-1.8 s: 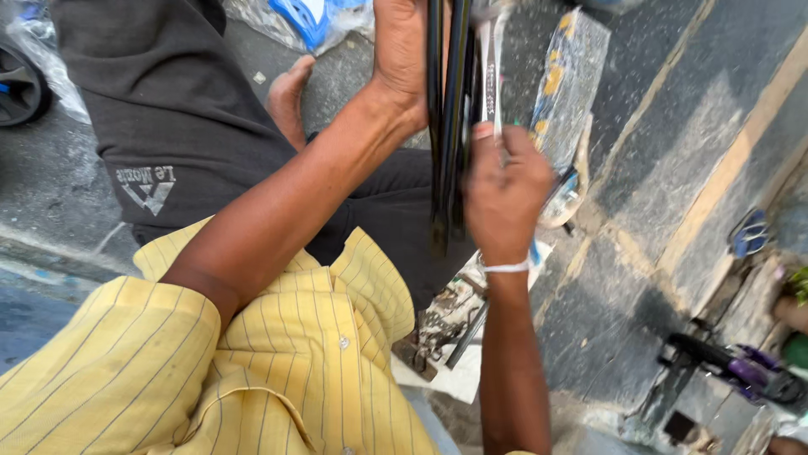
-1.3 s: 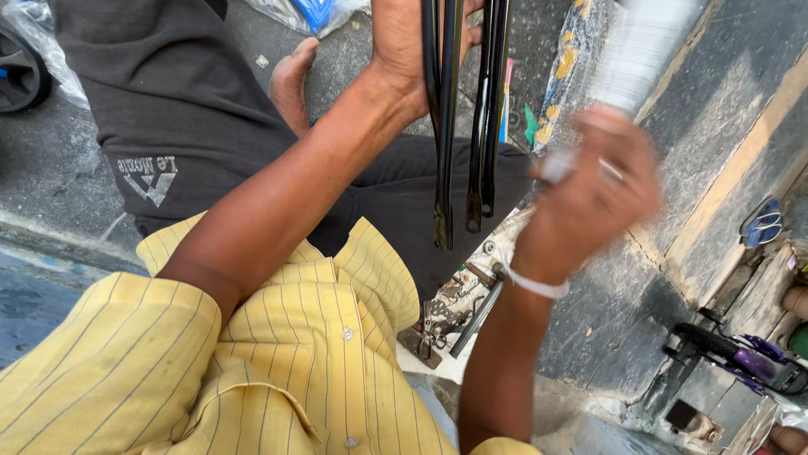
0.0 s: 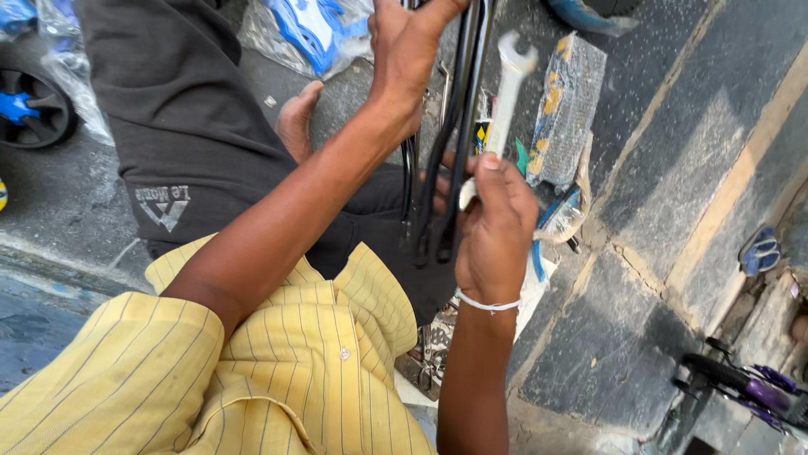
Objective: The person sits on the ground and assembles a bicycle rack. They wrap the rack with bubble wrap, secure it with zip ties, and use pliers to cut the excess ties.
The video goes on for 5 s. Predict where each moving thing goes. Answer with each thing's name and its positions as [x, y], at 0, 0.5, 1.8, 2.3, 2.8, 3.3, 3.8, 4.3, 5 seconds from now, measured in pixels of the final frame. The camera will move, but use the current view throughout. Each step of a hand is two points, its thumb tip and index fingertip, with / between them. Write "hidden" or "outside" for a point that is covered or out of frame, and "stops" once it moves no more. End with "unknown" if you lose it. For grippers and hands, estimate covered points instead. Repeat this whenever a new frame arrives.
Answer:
black metal bicycle rack: [444, 82] [454, 67] [481, 77] [469, 80] [472, 76] [480, 77] [470, 79] [477, 73] [462, 56]
large silver open-end wrench: [500, 116] [549, 121] [557, 103] [731, 169] [588, 98] [755, 113] [542, 97] [629, 97] hidden
left hand: outside outside/[421, 29] outside outside outside outside outside outside [405, 59]/[417, 25]
right hand: [493, 156]/[470, 166] [536, 160]/[509, 169] [553, 183]/[593, 139] [602, 178]/[641, 136] [571, 159]/[607, 118] [655, 148]/[697, 112] [518, 158]/[538, 121] [604, 161]/[620, 138] [496, 291]/[501, 290]

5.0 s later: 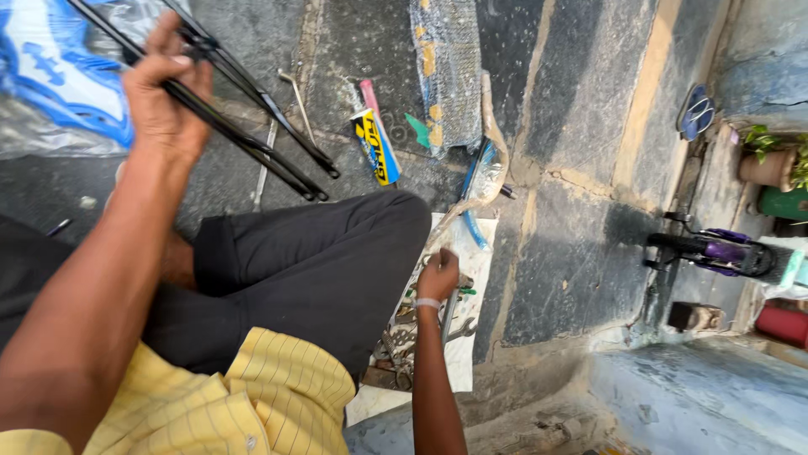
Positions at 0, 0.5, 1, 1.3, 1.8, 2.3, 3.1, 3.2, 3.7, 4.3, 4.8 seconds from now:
black metal bicycle rack: [196, 70] [179, 131] stops
bubble-wrapped black and yellow seat pad: [447, 70] [447, 70] [456, 214] [418, 286] [400, 273] [386, 277] [379, 292] stops
left hand: [183, 69]/[179, 15] [209, 186]/[217, 184] [328, 158]/[361, 169] [407, 205]/[423, 203] [401, 239]/[406, 210] [363, 227]/[351, 153] [382, 237]/[394, 190] [381, 237]/[399, 193] [388, 242]/[408, 195] [383, 237]/[411, 193] [398, 234]/[412, 190]
right hand: [438, 249]/[444, 244] [461, 151]/[460, 157] [528, 251]/[525, 255] [387, 426]/[396, 425] [437, 270]/[453, 233] [480, 282]/[494, 262] [433, 262]/[435, 243] [423, 252]/[428, 230] [415, 239]/[421, 238] [420, 227]/[428, 230] [427, 213]/[435, 215]

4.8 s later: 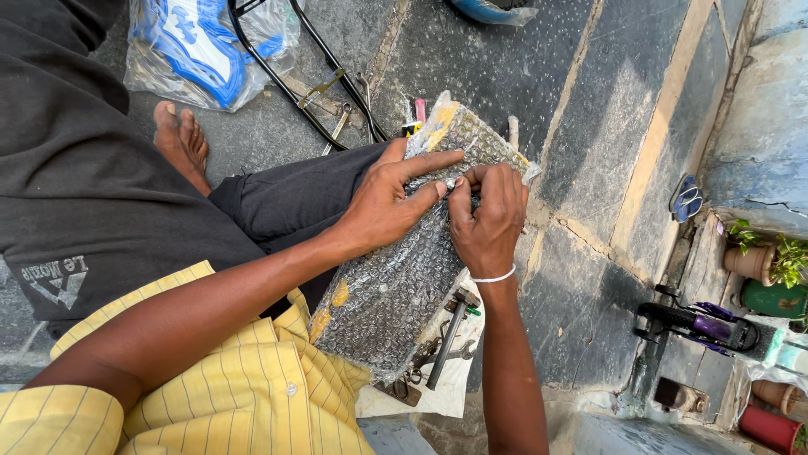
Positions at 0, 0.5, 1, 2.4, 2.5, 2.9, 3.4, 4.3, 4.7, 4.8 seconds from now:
small silver bolts: [449, 183] [452, 181] hidden hidden hidden hidden [481, 194] [474, 209] [478, 201] [480, 200]
left hand: [440, 186]/[459, 150] [431, 188]/[460, 148] [435, 213]/[471, 146] [445, 198]/[465, 171] [460, 193]/[459, 172] [484, 198]/[450, 165] [465, 193]/[449, 164] [470, 212]/[453, 166] [472, 202]/[444, 164] [470, 202]/[445, 164]
right hand: [463, 178]/[470, 181] [469, 197]/[460, 188] [464, 183]/[474, 181] [534, 196]/[534, 190] [507, 204]/[512, 194] [485, 206]/[488, 200] [494, 196]/[497, 197] [487, 210]/[494, 206] [474, 219]/[481, 215] [478, 212]/[486, 207]

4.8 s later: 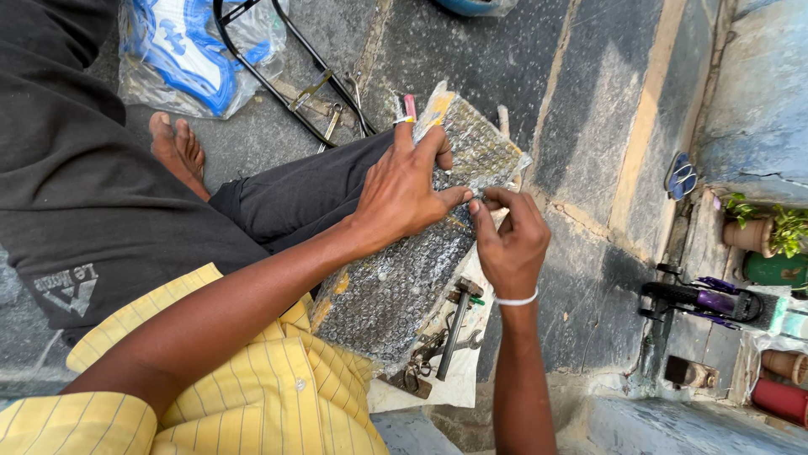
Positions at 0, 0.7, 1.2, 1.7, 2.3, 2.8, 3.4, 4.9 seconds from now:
bubble-wrapped black and yellow seat pad: [417, 233] [417, 229] [417, 231] [418, 233] [418, 231] [417, 233] [420, 230] [419, 214]
small silver bolts: [476, 192] [482, 188] hidden hidden hidden hidden hidden [384, 268]
left hand: [466, 196]/[439, 158] [468, 191]/[446, 157] [460, 191]/[447, 160] [461, 192]/[448, 161] [456, 193]/[450, 162] [457, 194]/[448, 163] [416, 241]/[417, 153] [377, 278]/[391, 248]
right hand: [475, 204]/[483, 200] [489, 191]/[490, 194] [495, 201]/[490, 200] [489, 196]/[492, 195] [478, 188]/[483, 192] [478, 192]/[484, 193] [483, 198]/[484, 191] [393, 269]/[394, 266]

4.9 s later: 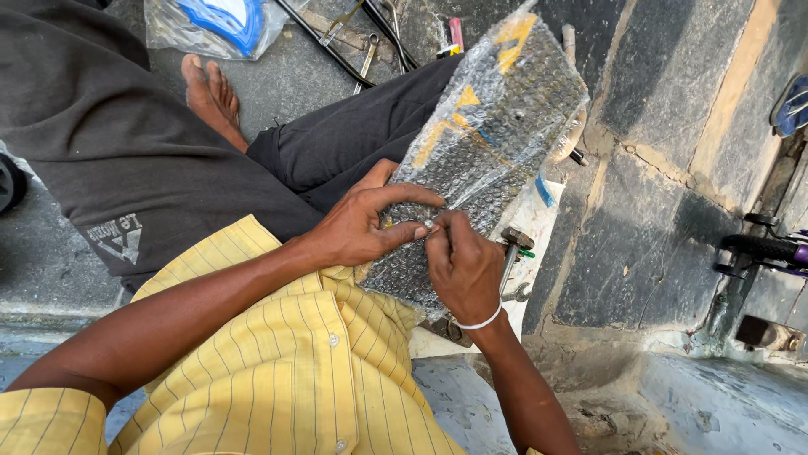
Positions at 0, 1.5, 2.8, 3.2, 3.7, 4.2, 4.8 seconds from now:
small silver bolts: [429, 225] hidden [423, 231] [493, 263] [450, 233] [458, 228] hidden
left hand: [422, 236]/[436, 203] [401, 237]/[439, 191] [402, 237]/[441, 187] [394, 231]/[437, 190] [445, 223]/[423, 182] [437, 230]/[422, 180] [435, 230]/[426, 180]
right hand: [438, 226]/[440, 223] [431, 230]/[445, 224] [429, 232]/[436, 224] [508, 231]/[499, 255] [450, 241]/[459, 237] [465, 232]/[470, 224] [457, 239]/[464, 226]

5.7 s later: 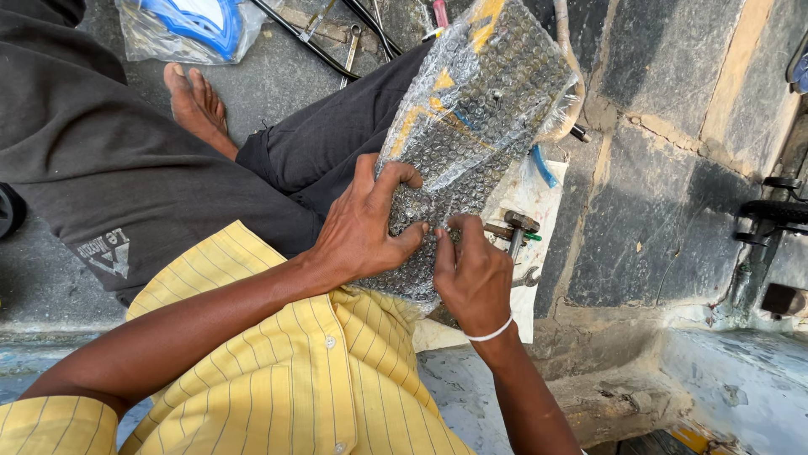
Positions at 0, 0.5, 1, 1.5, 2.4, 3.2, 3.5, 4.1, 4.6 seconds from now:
black metal bicycle rack: [321, 23] [321, 23] [321, 23] [321, 23] outside [237, 30] [230, 1] outside outside
bubble-wrapped black and yellow seat pad: [457, 152] [460, 151] [452, 153] [308, 148] outside outside outside outside outside
small silver bolts: hidden [449, 228] [456, 180] [463, 129] hidden hidden hidden hidden hidden
left hand: [418, 229]/[412, 178] [435, 128]/[395, 74] [518, 61]/[480, 54] unknown
right hand: [442, 228]/[453, 226] [447, 233]/[453, 222] [443, 231]/[451, 236] [506, 85]/[482, 122] outside outside outside outside outside

